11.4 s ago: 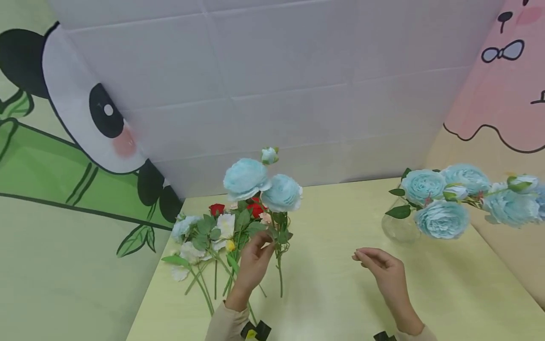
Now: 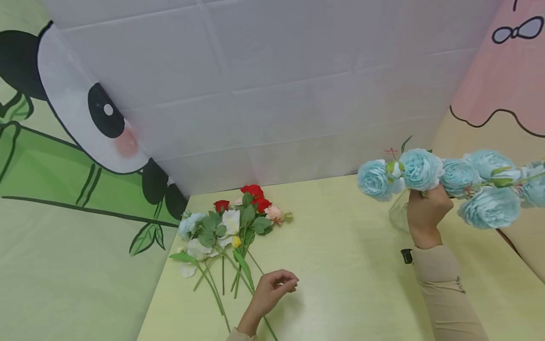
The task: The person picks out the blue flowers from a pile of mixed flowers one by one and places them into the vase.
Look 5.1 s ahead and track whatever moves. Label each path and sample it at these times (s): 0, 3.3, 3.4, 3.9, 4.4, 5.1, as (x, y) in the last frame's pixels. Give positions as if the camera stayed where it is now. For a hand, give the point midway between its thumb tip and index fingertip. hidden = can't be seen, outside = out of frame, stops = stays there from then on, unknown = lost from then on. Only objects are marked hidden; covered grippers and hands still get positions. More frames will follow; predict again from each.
left hand: (290, 280) (289, 285) (289, 285) (290, 286) (285, 285) (243, 270)

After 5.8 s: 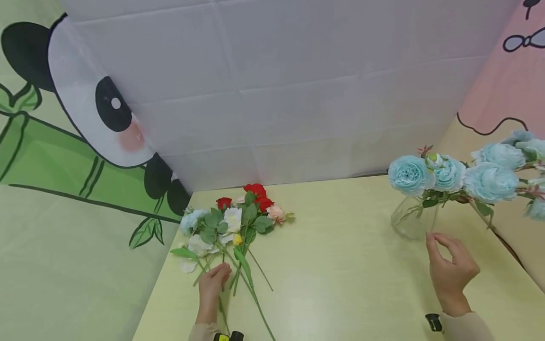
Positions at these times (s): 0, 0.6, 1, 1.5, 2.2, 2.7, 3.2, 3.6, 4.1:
light blue peony stem: (205, 228) (205, 228) (205, 228) (204, 229) (201, 223) (204, 211) (207, 199) (222, 191) (244, 189)
left hand: (220, 263) (223, 260) (226, 260) (225, 258) (224, 252) (226, 248) (231, 243) (241, 242) (257, 244)
right hand: (424, 230) (413, 239) (401, 248) (388, 258) stops

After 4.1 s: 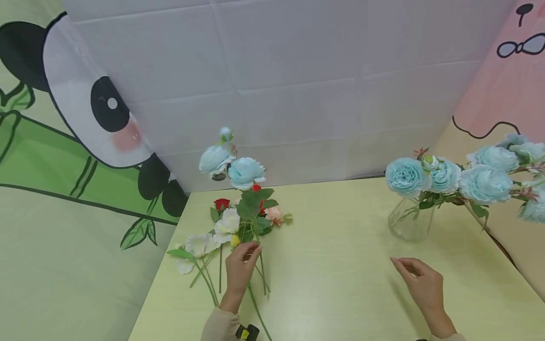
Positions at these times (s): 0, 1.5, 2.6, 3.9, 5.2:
light blue peony stem: (243, 189) (303, 196) (337, 203) (347, 204) (321, 251)
left hand: (255, 245) (297, 258) (308, 266) (301, 268) (296, 271)
right hand: (385, 261) (318, 245) (310, 256) (331, 236) (341, 232)

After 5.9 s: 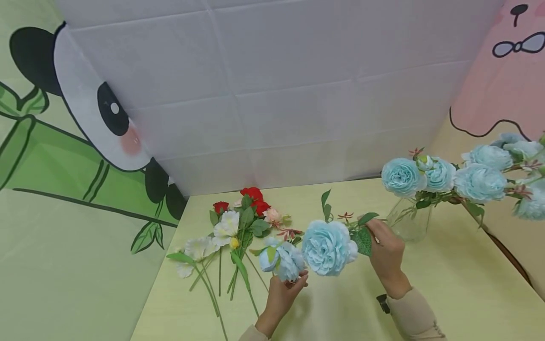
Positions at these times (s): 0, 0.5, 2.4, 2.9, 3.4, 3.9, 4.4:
light blue peony stem: (326, 244) (331, 240) (394, 199) (415, 197) (432, 190) (436, 183) (443, 174)
right hand: (353, 221) (359, 213) (403, 197) (413, 200) (409, 193) stops

